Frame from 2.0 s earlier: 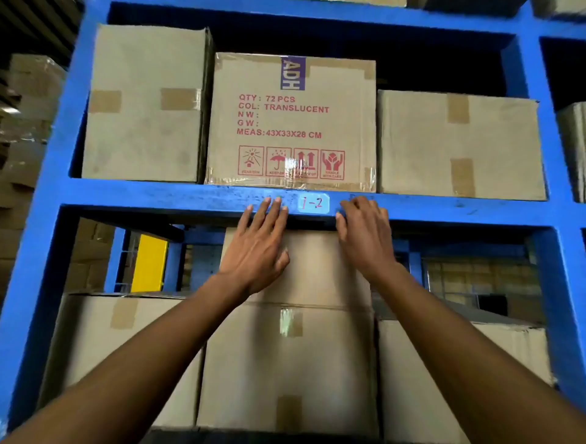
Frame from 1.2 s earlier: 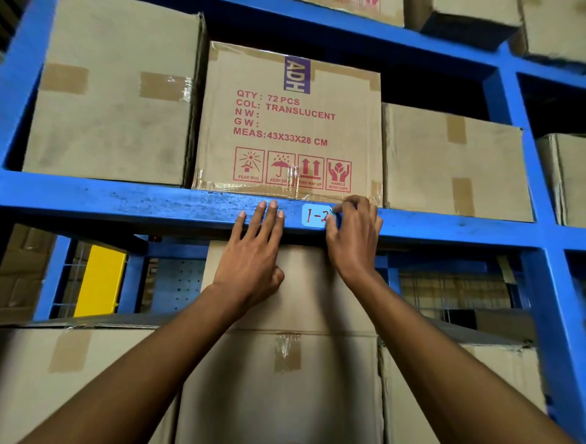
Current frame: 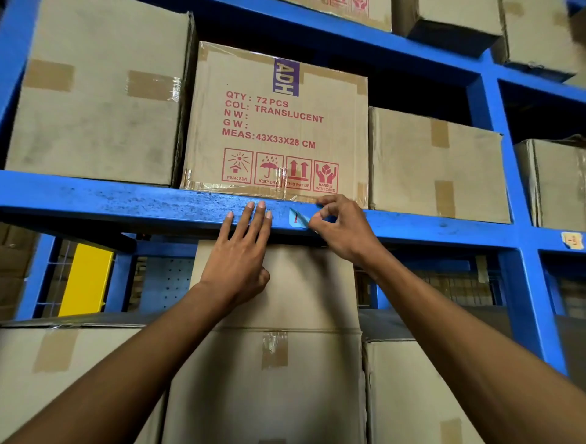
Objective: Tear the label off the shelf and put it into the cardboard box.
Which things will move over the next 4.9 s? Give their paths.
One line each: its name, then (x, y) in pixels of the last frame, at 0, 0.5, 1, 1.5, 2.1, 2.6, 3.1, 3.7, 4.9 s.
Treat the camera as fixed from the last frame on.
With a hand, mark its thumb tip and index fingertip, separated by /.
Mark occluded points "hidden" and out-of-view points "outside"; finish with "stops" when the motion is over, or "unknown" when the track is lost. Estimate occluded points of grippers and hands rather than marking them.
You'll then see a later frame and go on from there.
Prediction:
light blue 1-2 label: (302, 220) (378, 268) outside outside hidden outside stops
left hand: (266, 262)/(268, 207) (346, 329)/(342, 277) outside outside outside outside outside outside outside
right hand: (311, 219)/(314, 224) (391, 271)/(397, 278) outside outside outside outside outside outside outside

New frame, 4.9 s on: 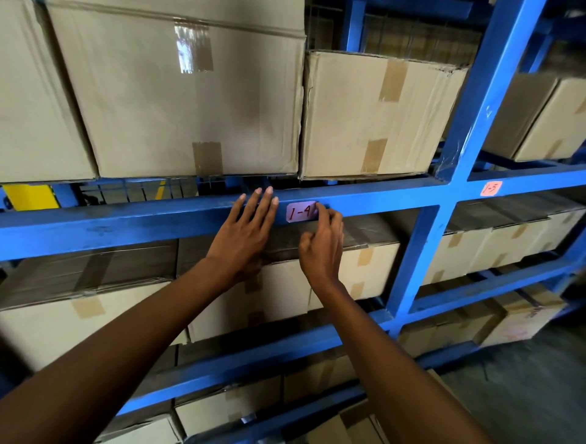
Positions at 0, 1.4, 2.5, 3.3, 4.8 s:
purple 1-4 label: (301, 211) (300, 213) (463, 235) (444, 383) hidden
left hand: (265, 249)/(273, 194) (264, 246)/(274, 195) (430, 232)/(447, 203) (407, 327)/(417, 302) outside
right hand: (309, 232)/(318, 201) (312, 208)/(316, 205) (467, 243)/(468, 250) (445, 384)/(444, 387) outside

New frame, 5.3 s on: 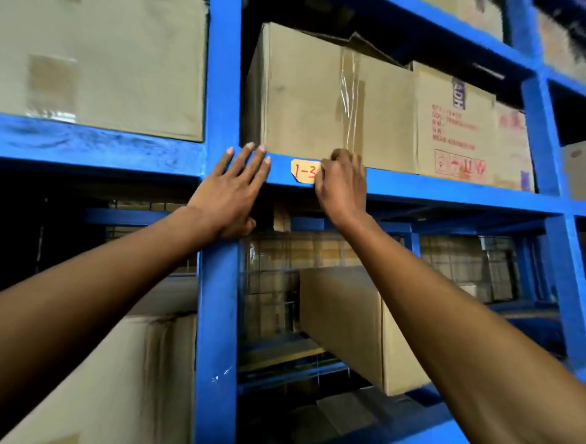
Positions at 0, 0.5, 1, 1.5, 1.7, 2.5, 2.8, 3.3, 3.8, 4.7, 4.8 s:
pale orange 1-3 label: (306, 171) (300, 183) (292, 392) outside outside outside stops
left hand: (251, 218)/(267, 154) (262, 252)/(258, 190) outside/(227, 398) outside outside outside outside outside outside outside outside
right hand: (321, 168)/(325, 167) (312, 189)/(314, 191) (304, 425)/(297, 417) outside unknown

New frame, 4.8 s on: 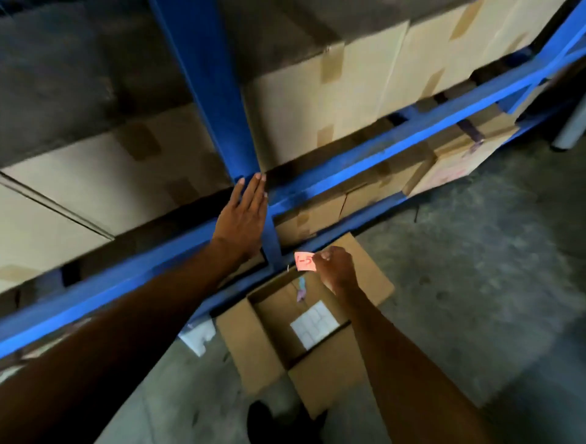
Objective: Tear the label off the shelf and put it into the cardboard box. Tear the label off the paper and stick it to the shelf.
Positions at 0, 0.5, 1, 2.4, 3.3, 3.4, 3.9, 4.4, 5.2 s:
salmon pink 1-5 label: (306, 261) (321, 291) (321, 291) hidden hidden hidden hidden hidden hidden
left hand: (267, 223)/(266, 183) (266, 238)/(270, 201) (310, 256)/(312, 220) outside outside outside unknown
right hand: (317, 258)/(321, 263) (317, 293)/(322, 296) (356, 263)/(362, 250) outside outside outside unknown

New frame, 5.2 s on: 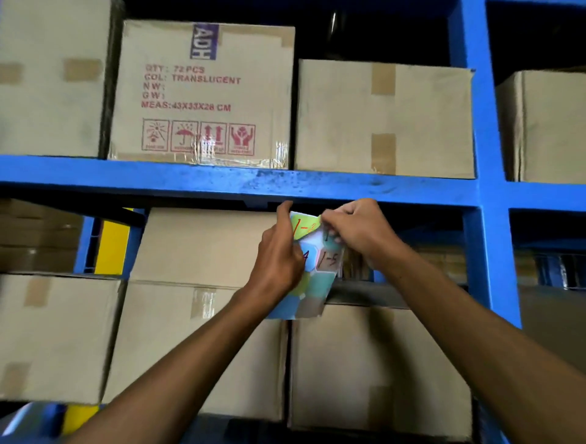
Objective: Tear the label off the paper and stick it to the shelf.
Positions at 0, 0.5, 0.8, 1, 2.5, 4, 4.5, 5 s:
multicolored sticker sheet: (307, 270) (282, 255) (284, 269) (273, 268) (266, 263) (260, 258) (318, 287) (325, 314)
lime green 1-2 label: (305, 225) (311, 206) (315, 181) stops
blue 1-4 label: (305, 256) (290, 250) (282, 246) hidden hidden hidden (305, 264) (310, 293)
left hand: (295, 242)/(292, 201) (282, 222)/(267, 184) (280, 215)/(269, 178) (293, 223)/(289, 170) (301, 221)/(303, 169) (299, 216)/(306, 164) (294, 251)/(293, 211) (292, 282)/(308, 257)
right hand: (322, 216)/(327, 233) (326, 187)/(325, 198) (330, 174)/(327, 176) (328, 181)/(327, 181) (331, 177)/(330, 180) (343, 206)/(321, 169) (334, 250)/(329, 234) (330, 301)/(334, 280)

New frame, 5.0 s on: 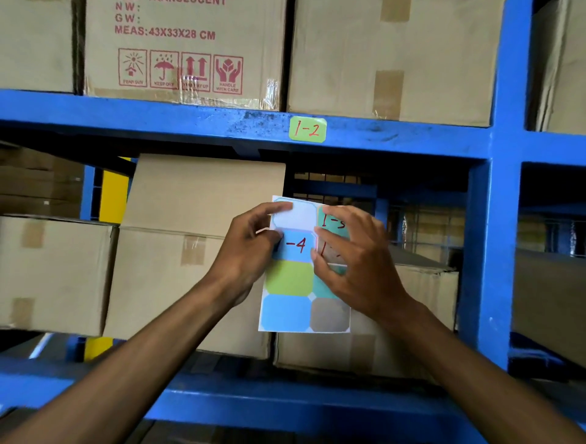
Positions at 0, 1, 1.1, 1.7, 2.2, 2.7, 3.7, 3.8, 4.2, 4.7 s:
multicolored sticker sheet: (307, 265) (247, 403) (248, 430) outside outside outside outside outside outside outside
blue 1-4 label: (293, 244) (235, 371) (233, 380) (253, 415) (266, 427) (263, 421) (268, 417) stops
left hand: (274, 232)/(293, 207) (217, 359)/(243, 335) (212, 375)/(242, 359) (213, 440)/(226, 429) outside/(249, 427) outside/(250, 411) outside/(251, 405) outside/(250, 405) outside/(252, 406) outside/(245, 409)
right hand: (312, 253)/(319, 233) (240, 369)/(238, 371) (251, 369)/(248, 375) (275, 411)/(272, 411) (278, 431)/(284, 415) (277, 424)/(277, 417) (283, 419)/(291, 405) (283, 419)/(291, 406) (282, 417)/(292, 403) (278, 438)/(275, 401)

